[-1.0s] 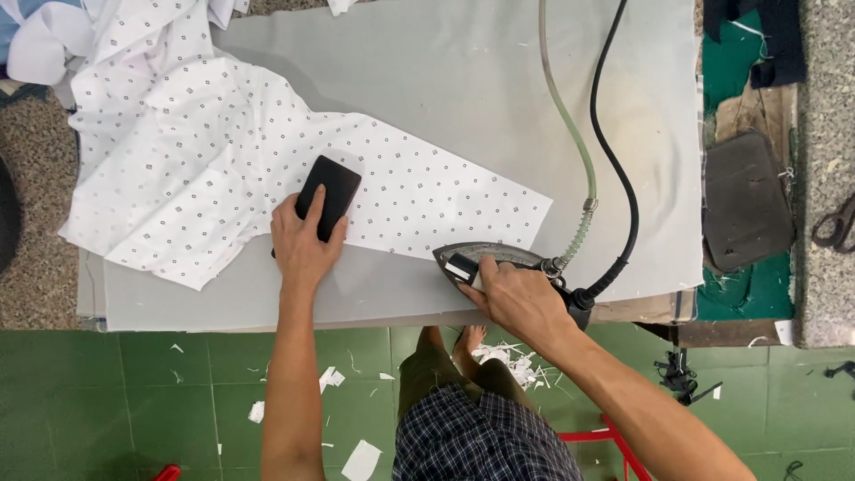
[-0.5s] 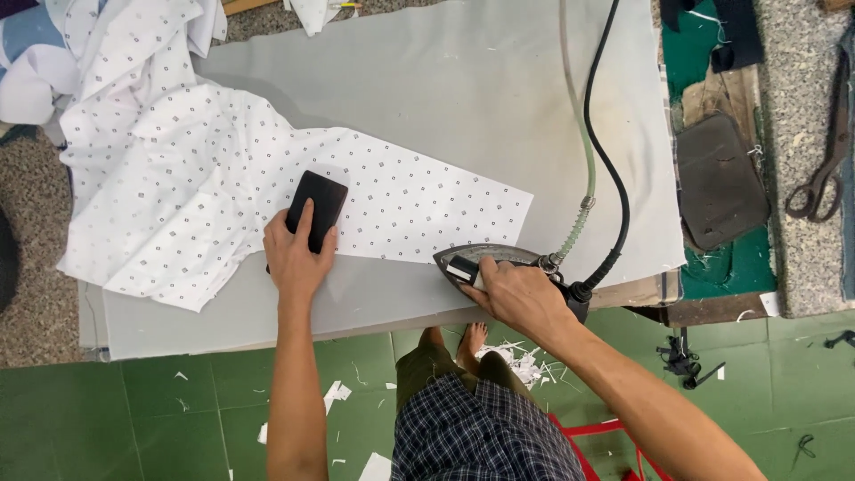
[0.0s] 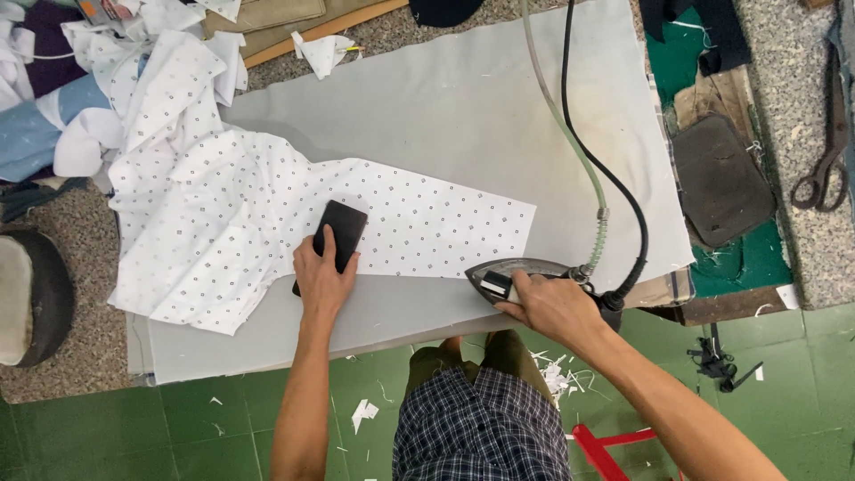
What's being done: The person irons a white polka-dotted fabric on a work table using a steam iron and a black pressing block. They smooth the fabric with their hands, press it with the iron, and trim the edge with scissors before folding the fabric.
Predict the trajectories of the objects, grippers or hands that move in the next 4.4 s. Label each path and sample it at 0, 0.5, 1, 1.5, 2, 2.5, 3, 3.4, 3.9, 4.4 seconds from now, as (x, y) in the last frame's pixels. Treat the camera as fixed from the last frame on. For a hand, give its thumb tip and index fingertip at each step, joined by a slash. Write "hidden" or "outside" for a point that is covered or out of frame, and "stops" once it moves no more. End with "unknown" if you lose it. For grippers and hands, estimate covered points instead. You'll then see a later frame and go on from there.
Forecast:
white polka-dotted shirt: (254, 214) (254, 214) (254, 214) (254, 214) (254, 214) (192, 253) (199, 319) (174, 310) (215, 325) (317, 245)
steam iron: (538, 289) (641, 289) (617, 177) (587, 113) (593, 125) stops
black pressing block: (335, 240) (496, 282) (546, 104) (554, 42) stops
left hand: (358, 256)/(333, 228) (514, 305)/(532, 269) (570, 114)/(558, 84) (405, 218)/(396, 201) (217, 291)/(211, 273) (231, 322)/(225, 302) (221, 445)/(231, 447) outside outside (45, 301)/(53, 308)
right hand: (505, 309)/(526, 289) (620, 285)/(640, 262) (588, 164)/(615, 152) (592, 149)/(599, 83) (368, 153)/(366, 127) (271, 339)/(263, 350) (221, 261)/(198, 247) (201, 275)/(189, 273) (356, 199)/(364, 208) (486, 202)/(496, 177)

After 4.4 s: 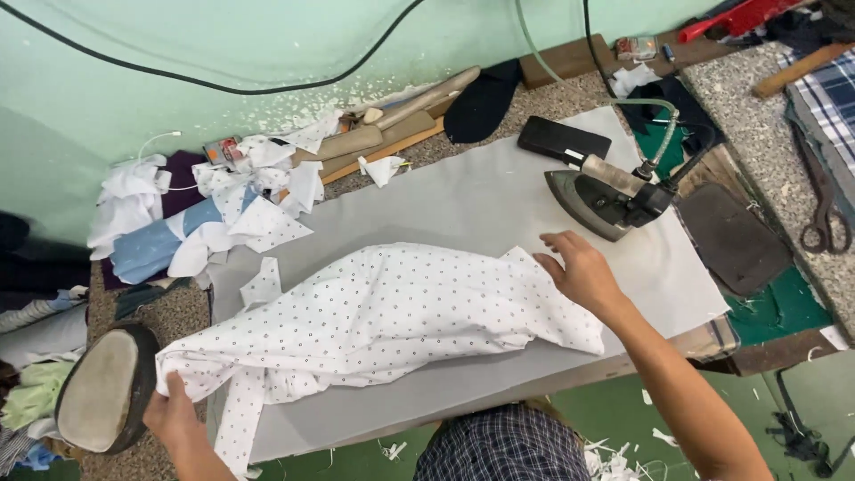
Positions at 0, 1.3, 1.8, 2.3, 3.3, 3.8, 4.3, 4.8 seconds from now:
white polka-dotted shirt: (381, 318) (400, 319) (375, 332) (78, 295) (304, 293) (283, 260) (320, 314) (319, 319)
left hand: (170, 371)/(171, 379) (402, 317)/(402, 298) (306, 388)/(307, 372) unknown
right hand: (535, 259)/(540, 239) (619, 301)/(615, 295) (520, 336)/(517, 333) (289, 160)/(278, 154) (568, 280)/(560, 273) (557, 225)/(553, 218) (577, 344)/(567, 328) (578, 357)/(579, 338)

